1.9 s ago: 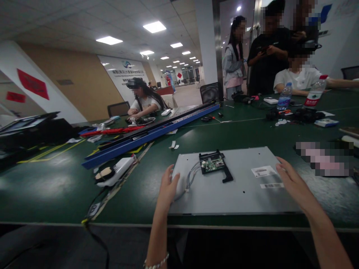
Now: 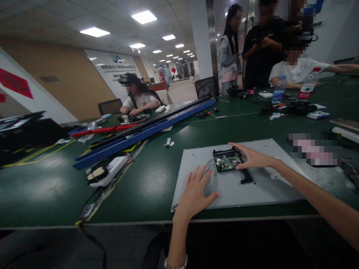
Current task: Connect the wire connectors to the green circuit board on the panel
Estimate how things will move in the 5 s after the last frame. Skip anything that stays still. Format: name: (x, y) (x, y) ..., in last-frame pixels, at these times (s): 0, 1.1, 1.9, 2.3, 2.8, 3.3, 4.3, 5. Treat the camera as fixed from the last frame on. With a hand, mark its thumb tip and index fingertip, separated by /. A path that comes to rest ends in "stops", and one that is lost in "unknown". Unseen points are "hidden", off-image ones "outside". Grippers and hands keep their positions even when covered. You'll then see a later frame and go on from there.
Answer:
left hand: (217, 194)/(213, 172) (218, 189)/(212, 166) (170, 148)/(169, 142) (167, 145)/(168, 147) (166, 145)/(167, 146) (171, 155)/(170, 157) (170, 144)/(172, 145) (173, 140)/(175, 142)

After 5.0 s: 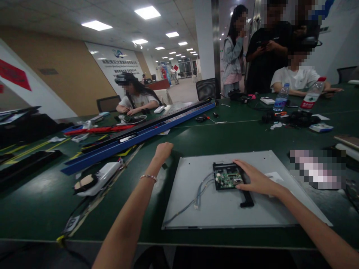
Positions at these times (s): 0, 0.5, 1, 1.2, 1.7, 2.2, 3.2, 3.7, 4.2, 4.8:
left hand: (169, 148)/(171, 149) (168, 155)/(171, 153) (165, 150)/(169, 147) (165, 151)/(168, 149) (169, 155)/(170, 156) (224, 157)/(224, 157) (219, 167)/(222, 161) (216, 165)/(219, 160) (160, 159)/(154, 154) (159, 160)/(156, 159)
right hand: (238, 186)/(233, 161) (239, 187)/(233, 162) (239, 186)/(234, 163) (239, 186)/(234, 163) (239, 186)/(234, 162) (238, 175)/(232, 156) (234, 164)/(230, 165) (233, 166)/(229, 166) (239, 161)/(233, 159) (240, 161)/(236, 159)

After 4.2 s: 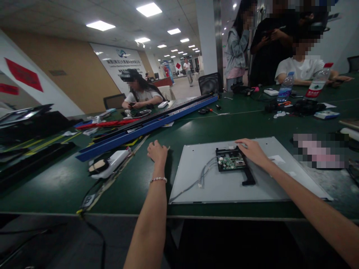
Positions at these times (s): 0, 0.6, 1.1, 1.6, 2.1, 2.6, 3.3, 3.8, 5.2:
white tape strip: (168, 148) (168, 149) (181, 141) (209, 166) (209, 167) (207, 171) (207, 171) (209, 173) (203, 170)
left hand: (163, 145)/(159, 141) (163, 147)/(160, 146) (178, 137)/(178, 136) (209, 158)/(208, 156) (210, 164)/(205, 160) (204, 167)/(206, 162) (208, 169)/(206, 166) (209, 173)/(206, 166) (235, 190)/(237, 185)
right hand: (239, 145)/(234, 144) (240, 146)/(237, 144) (239, 146)/(235, 143) (226, 162)/(219, 153) (217, 173)/(214, 174) (215, 175)/(212, 177) (215, 181)/(212, 182) (217, 184)/(213, 186) (256, 157)/(249, 151)

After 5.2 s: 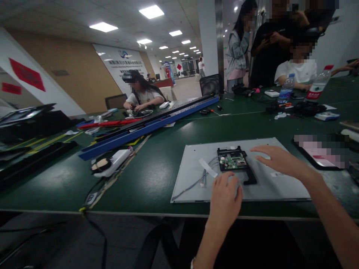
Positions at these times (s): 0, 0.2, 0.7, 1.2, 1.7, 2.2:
gray metal display panel: (243, 170) (243, 170) (238, 170) (201, 166) (186, 165) (181, 164)
green circuit board in black bracket: (233, 161) (233, 161) (233, 161) (196, 161) (182, 159) (178, 158)
right hand: (257, 156)/(250, 150) (284, 173)/(277, 159) (288, 190)/(279, 170) (245, 196)/(237, 172) (232, 190)/(218, 171) (227, 188)/(211, 169)

